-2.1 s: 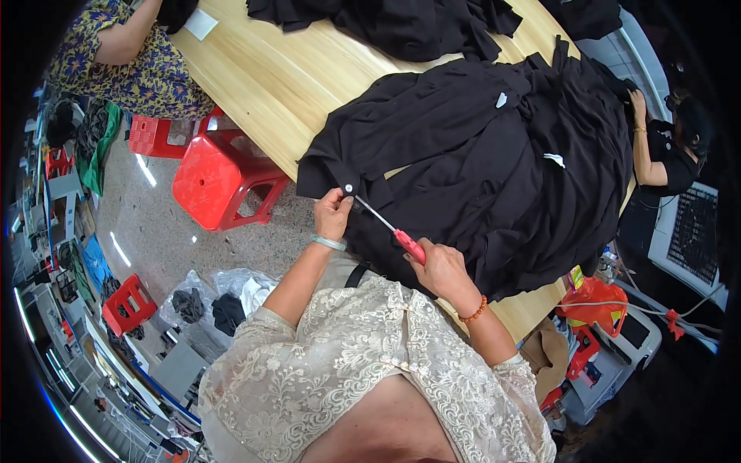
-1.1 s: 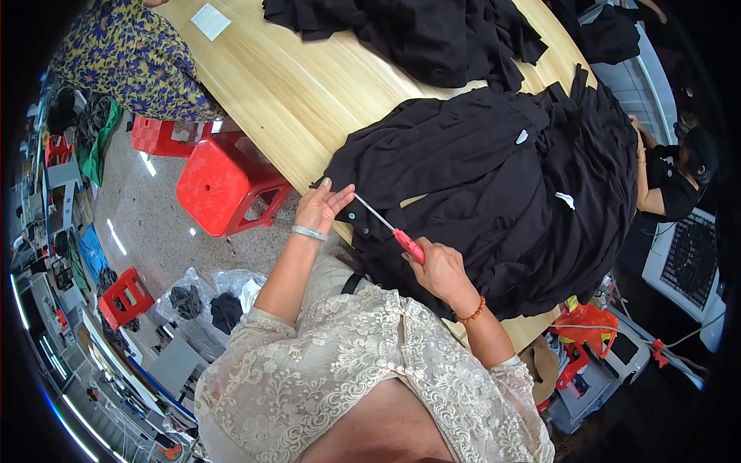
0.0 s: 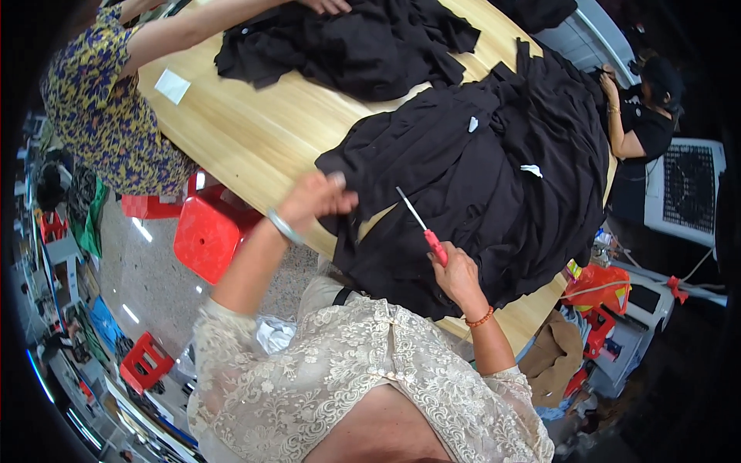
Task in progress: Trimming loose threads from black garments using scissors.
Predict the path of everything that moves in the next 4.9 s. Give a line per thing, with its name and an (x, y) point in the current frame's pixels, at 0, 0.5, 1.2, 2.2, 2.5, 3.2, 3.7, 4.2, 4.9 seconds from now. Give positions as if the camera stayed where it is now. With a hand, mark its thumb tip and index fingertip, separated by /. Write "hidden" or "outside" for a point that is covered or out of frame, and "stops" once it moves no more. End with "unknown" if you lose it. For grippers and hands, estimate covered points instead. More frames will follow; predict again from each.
red-handled tool with long metal nozzle: (431, 237) (496, 248) (515, 282) (524, 236) (588, 245) (528, 245) (559, 210) (531, 214) (547, 276)
bundle of black garments: (405, 162) (460, 196) (449, 196) (386, 120) (429, 105) (389, 88) stops
large pile of black garments: (527, 197) (527, 197) (527, 197) (527, 197) (527, 197) (533, 176) (531, 165) (521, 158) (512, 171)
left hand: (335, 171)/(341, 180) (317, 80)/(317, 71) (426, 224)/(432, 176) (349, 144)/(326, 114) (429, 156)/(417, 111) (456, 154)/(440, 147) (506, 176)/(470, 133) (464, 174)/(446, 137) (378, 151)/(346, 98)
right hand: (432, 256)/(439, 249) (486, 259)/(491, 262) (509, 286)/(505, 293) (516, 241)/(513, 252) (576, 247)/(571, 256) (522, 264)/(523, 262) (545, 213)/(547, 222) (510, 220)/(515, 223) (520, 276)/(525, 274)

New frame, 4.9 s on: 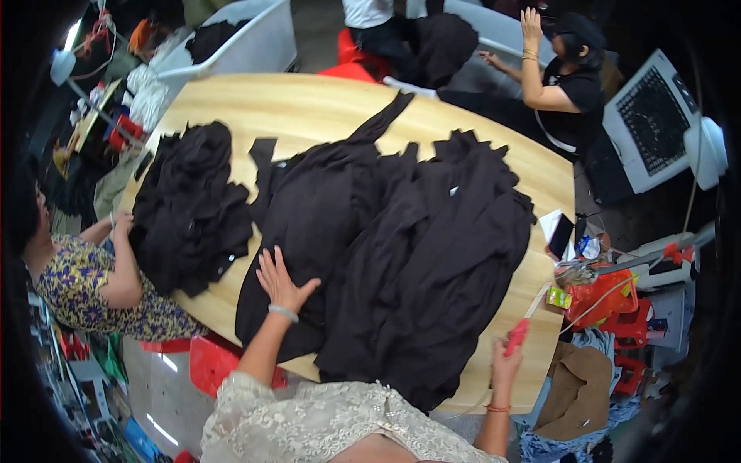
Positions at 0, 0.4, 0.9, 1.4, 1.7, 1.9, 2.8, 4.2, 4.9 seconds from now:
red-handled tool with long metal nozzle: (521, 328) (356, 283) (318, 287) (335, 194) (512, 248) (476, 310) (508, 362) (443, 380) (436, 396)
bundle of black garments: (315, 226) (319, 239) (313, 249) (299, 225) (417, 209) (427, 270) (409, 290) hidden hidden
left hand: (317, 282)/(274, 248) (301, 282)/(261, 250) (282, 300)/(297, 292) (274, 223)/(303, 210) (376, 274)/(409, 218) (412, 313)/(421, 309) (351, 339)/(366, 344) (389, 359)/(384, 356) (378, 363)/(376, 360)
right hand: (490, 340)/(499, 334) (344, 309)/(347, 300) (291, 308)/(310, 305) (302, 236)/(323, 240) (440, 295)/(448, 284) (443, 329)/(451, 342) (504, 381)/(511, 379) (447, 395)/(452, 383) (447, 410)/(452, 398)

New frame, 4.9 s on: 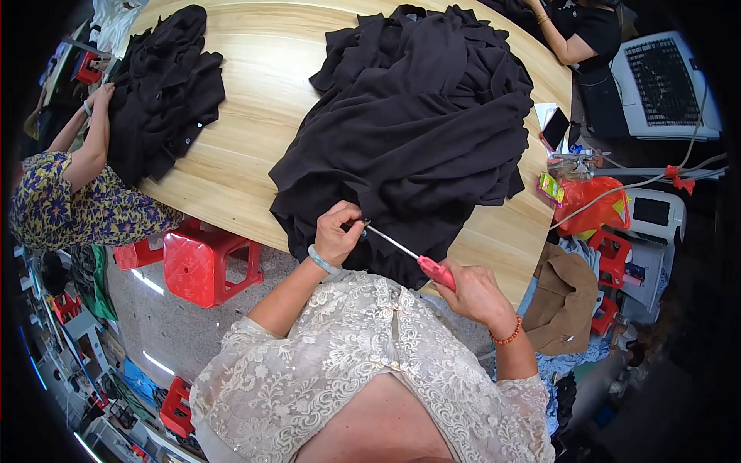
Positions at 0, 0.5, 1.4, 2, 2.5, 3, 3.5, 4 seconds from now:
red-handled tool with long metal nozzle: (426, 264) (460, 253) (432, 222) (436, 238) (422, 244) (422, 231) (422, 222) (412, 227)
black buttoned shirt: (370, 179) (355, 158) (254, 93) (253, 108) (246, 75) (251, 38) (272, 61) (272, 61)
left hand: (359, 222)/(358, 218) (385, 219)/(377, 217) (225, 151)/(220, 151) (256, 173)/(223, 154) (210, 1)/(215, 1) (202, 85)/(203, 77) (322, 188)/(323, 197) (289, 198)/(284, 177)
right hand: (439, 283)/(445, 268) (455, 270)/(458, 255) (424, 242)/(432, 227) (432, 257)/(440, 245) (419, 262)/(427, 253) (416, 248)/(424, 236) (425, 240)/(429, 226) (419, 242)/(419, 227)

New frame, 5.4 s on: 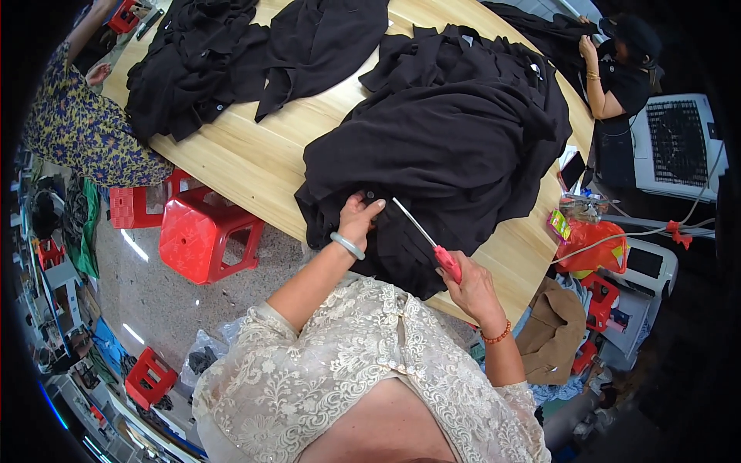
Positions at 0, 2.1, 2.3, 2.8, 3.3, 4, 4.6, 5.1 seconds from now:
red-handled tool with long metal nozzle: (441, 253) (469, 254) (467, 251) (445, 238) (440, 259) (462, 257) (475, 268) (461, 246)
black buttoned shirt: (417, 145) (333, 41) (323, 36) (339, 28) (300, 19) stops
black buttoned shirt: hidden (429, 111) (429, 111) (429, 111) (429, 111) (442, 104) (415, 66) (391, 83)
left hand: (381, 201)/(372, 191) (206, 20)/(214, 17) (200, 20)/(199, 25) (345, 61)/(368, 36) (365, 52)/(372, 28) (449, 170)/(457, 133) (374, 15)/(395, 5) (379, 133)/(372, 120)
right hand: (442, 270)/(447, 256) (457, 262)/(466, 256) (455, 265)/(465, 257) (433, 252)/(444, 244) (428, 268)/(441, 263) (451, 269)/(463, 261) (464, 279)/(474, 270) (453, 261)/(462, 251)

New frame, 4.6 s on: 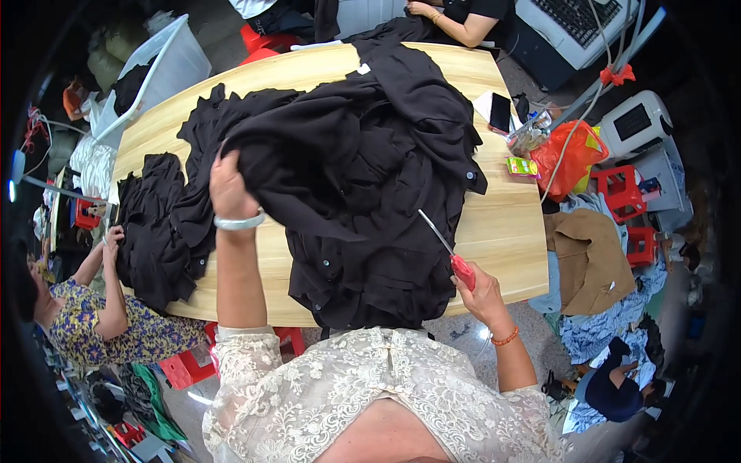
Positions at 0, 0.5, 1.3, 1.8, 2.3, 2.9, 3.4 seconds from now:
red-handled tool with long metal nozzle: (457, 263) (430, 256) (409, 248) (389, 237) (363, 230) (411, 205) (407, 221)
black buttoned shirt: (301, 150) (305, 168) (307, 171) (315, 170) (311, 170) (269, 138) (253, 131)
left hand: (238, 150)/(245, 131) (316, 216)/(307, 209) (313, 220)/(321, 221) (291, 192)/(297, 195) (275, 210)/(282, 199) (187, 135)/(192, 128) (296, 248)/(297, 238)
right hand: (454, 278)/(458, 265) (432, 272)/(434, 259) (413, 265)/(418, 252) (392, 253)/(394, 238) (370, 246)/(379, 233) (402, 224)/(408, 213) (402, 236)/(408, 226)

